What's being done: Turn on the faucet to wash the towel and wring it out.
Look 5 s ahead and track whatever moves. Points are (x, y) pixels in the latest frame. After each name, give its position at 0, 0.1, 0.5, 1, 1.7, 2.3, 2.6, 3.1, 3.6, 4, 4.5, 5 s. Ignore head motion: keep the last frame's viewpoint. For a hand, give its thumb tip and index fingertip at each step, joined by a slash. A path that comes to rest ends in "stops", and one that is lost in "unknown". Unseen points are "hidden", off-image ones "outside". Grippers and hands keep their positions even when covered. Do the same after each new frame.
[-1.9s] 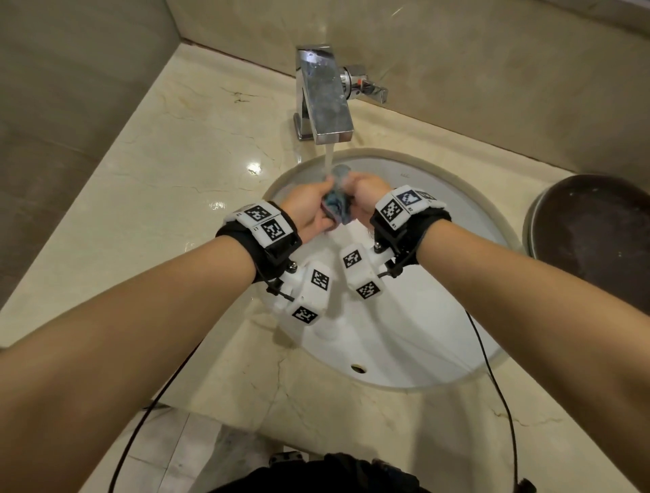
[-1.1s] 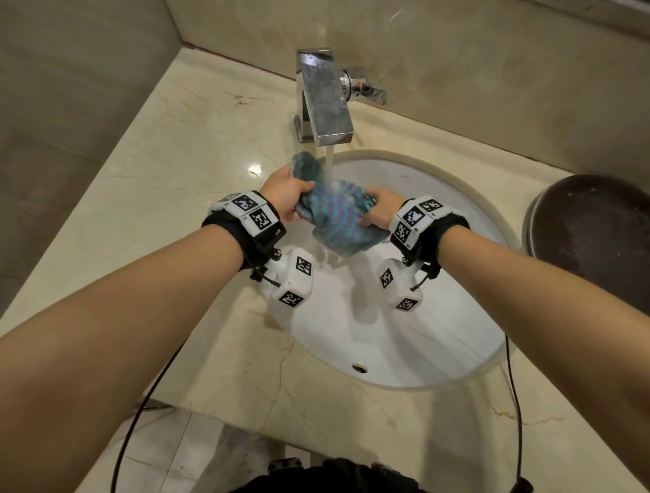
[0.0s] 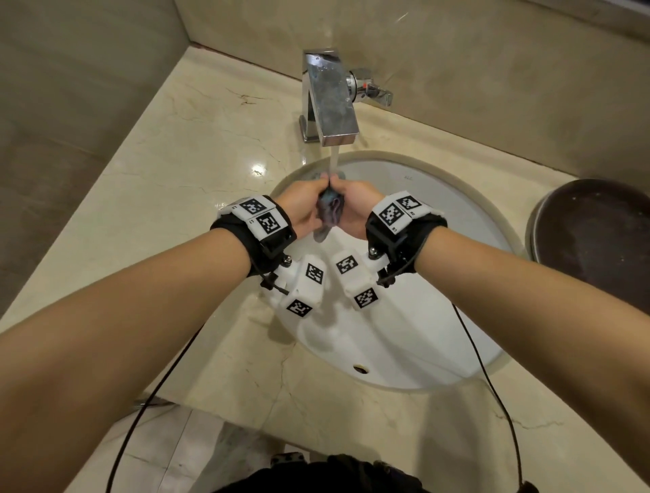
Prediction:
blue and pink striped towel: (329, 207) (340, 207) (333, 204) (326, 205) (334, 209) (324, 203) (329, 209) (328, 201) (323, 205) (335, 199) (330, 203) (346, 206)
left hand: (328, 178)/(347, 183) (339, 181)/(355, 188) (331, 176)/(352, 177) (328, 177)/(343, 179) (335, 192)/(350, 205) (326, 177)/(343, 182) (331, 183)/(347, 200) (325, 178)/(337, 183) (331, 186)/(338, 185) (337, 180)/(345, 187) (328, 174)/(344, 180) (308, 180)/(312, 167)
right hand: (334, 179)/(320, 187) (339, 173)/(325, 187) (333, 173)/(321, 189) (325, 177)/(319, 187) (338, 170)/(316, 196) (327, 183)/(315, 184) (334, 180)/(326, 188) (336, 182)/(320, 185) (336, 188)/(322, 190) (341, 187)/(329, 188) (347, 191)/(334, 193) (369, 195)/(377, 191)

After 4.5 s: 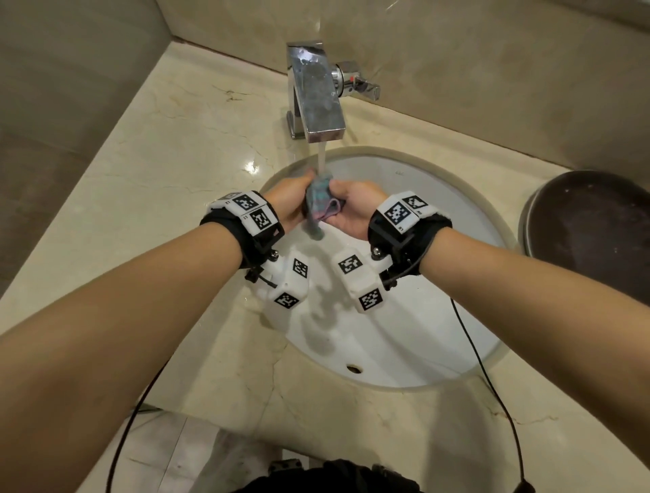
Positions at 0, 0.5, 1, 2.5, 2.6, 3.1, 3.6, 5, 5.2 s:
blue and pink striped towel: (320, 201) (336, 204) (331, 210) (324, 204) (322, 207) (315, 205) (346, 190) (435, 178) (436, 195)
left hand: (316, 171)/(333, 177) (296, 178)/(301, 164) (288, 175)/(303, 170) (312, 167)/(329, 170) (310, 162)/(327, 167) (314, 153)/(329, 171) (375, 115)/(379, 143) (436, 207)/(442, 191) (440, 227)/(441, 210)
right hand: (336, 189)/(323, 191) (359, 192)/(367, 188) (379, 187)/(387, 185) (348, 189)/(345, 194) (367, 176)/(368, 173) (369, 114)/(365, 107) (329, 227)/(330, 175) (475, 176)/(473, 106) (461, 209)/(427, 140)

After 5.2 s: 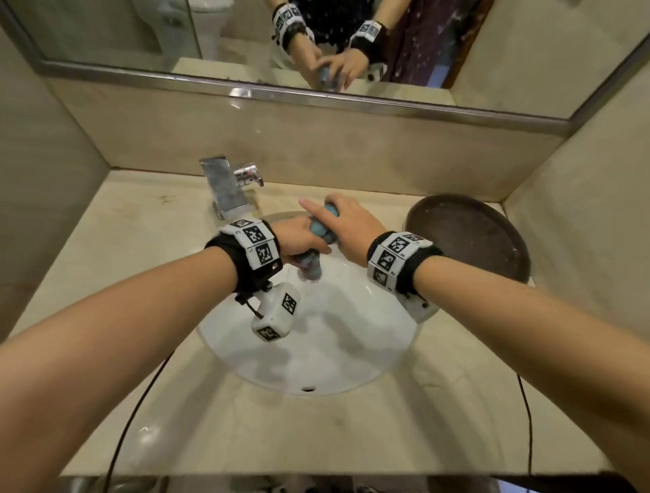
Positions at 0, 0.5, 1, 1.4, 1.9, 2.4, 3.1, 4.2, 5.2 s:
blue and pink striped towel: (320, 232) (321, 253) (321, 217) (316, 214) (312, 203) (315, 219) (314, 211) (311, 222) (313, 200)
left hand: (329, 252)/(327, 241) (316, 255)/(313, 254) (322, 230)/(321, 220) (324, 233)/(316, 226) (314, 201)/(306, 205) (308, 225)/(308, 206) (324, 221)/(313, 212) (305, 226)/(300, 219) (322, 208)/(321, 197)
right hand: (340, 237)/(302, 199) (323, 252)/(338, 257) (327, 229)/(331, 190) (328, 211)/(317, 191) (317, 220)/(315, 178) (314, 231)/(324, 232) (324, 211)/(324, 201) (315, 222)/(326, 228) (327, 206)/(313, 180)

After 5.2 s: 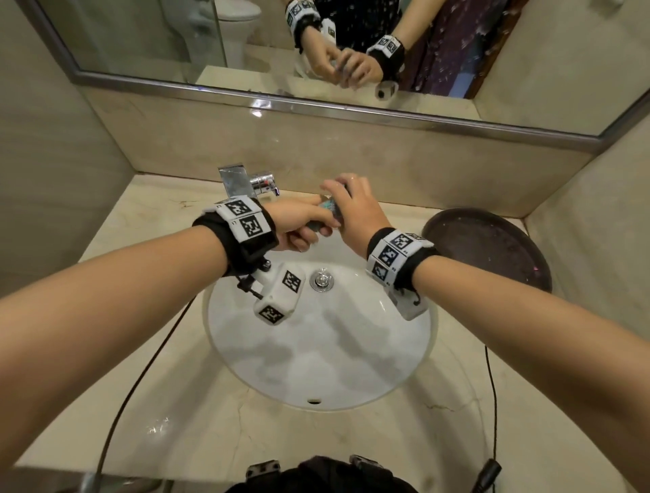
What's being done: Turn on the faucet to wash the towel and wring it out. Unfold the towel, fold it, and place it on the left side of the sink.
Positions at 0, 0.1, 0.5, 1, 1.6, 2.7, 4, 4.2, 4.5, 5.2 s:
blue and pink striped towel: (327, 212) (326, 215) (321, 219) (327, 229) (333, 237) (201, 242) outside outside (13, 243) (38, 250)
left hand: (336, 221)/(335, 210) (337, 230)/(336, 221) (312, 212)/(306, 209) (318, 218)/(318, 211) (324, 233)/(314, 228) (196, 261)/(190, 234) outside outside outside outside
right hand: (341, 218)/(328, 192) (339, 216)/(334, 207) (325, 223)/(332, 230) (322, 253)/(331, 246) (333, 251)/(336, 250) (205, 269)/(219, 242) outside outside outside/(17, 189) (24, 164)/(99, 202)

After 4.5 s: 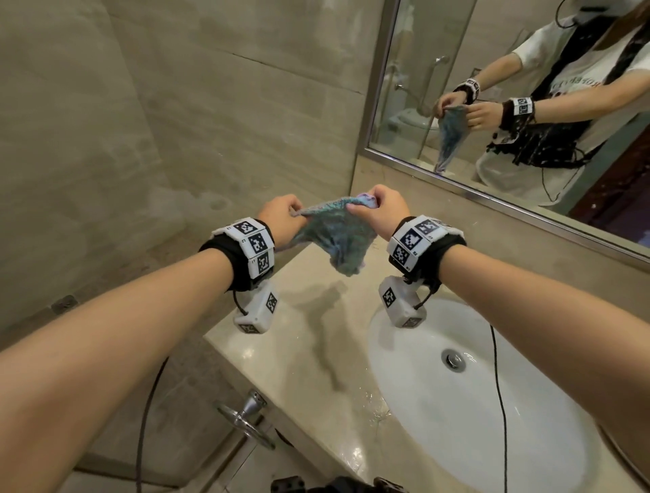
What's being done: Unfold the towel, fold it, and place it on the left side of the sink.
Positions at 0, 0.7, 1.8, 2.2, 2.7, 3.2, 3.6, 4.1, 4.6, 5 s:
blue and pink striped towel: (338, 231) (341, 239) (323, 232) (317, 304) (318, 319) (319, 308) (319, 307) (321, 308) (323, 310) (313, 307)
left hand: (306, 219)/(303, 221) (333, 202)/(323, 227) (297, 207)/(277, 198) (274, 323)/(272, 307) (275, 317)/(281, 312) (277, 276)/(284, 272) (283, 280)/(276, 271) (280, 319)/(269, 309) (298, 307)/(293, 298) (293, 304)/(293, 304)
right hand: (345, 203)/(362, 205) (372, 195)/(376, 226) (369, 214)/(378, 205) (357, 314)/(365, 303) (364, 321)/(368, 326) (361, 290)/(361, 295) (366, 287)/(373, 297) (357, 323)/(368, 322) (356, 315)/(363, 324) (337, 299)/(341, 296)

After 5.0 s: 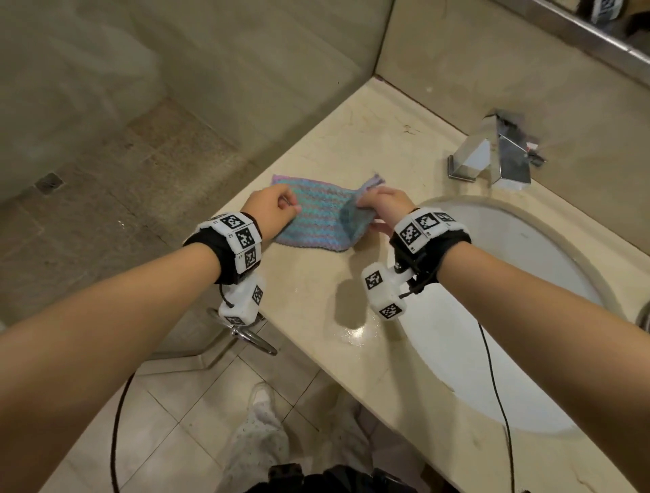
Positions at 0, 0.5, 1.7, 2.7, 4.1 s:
blue and pink striped towel: (323, 213) (297, 213) (296, 213) (291, 211) outside
left hand: (297, 208)/(297, 208) (275, 217)/(268, 206) (288, 216)/(288, 186) (269, 230)/(281, 205) outside
right hand: (357, 205)/(362, 203) (310, 186)/(305, 192) (301, 208)/(313, 178) (306, 216)/(314, 208) outside

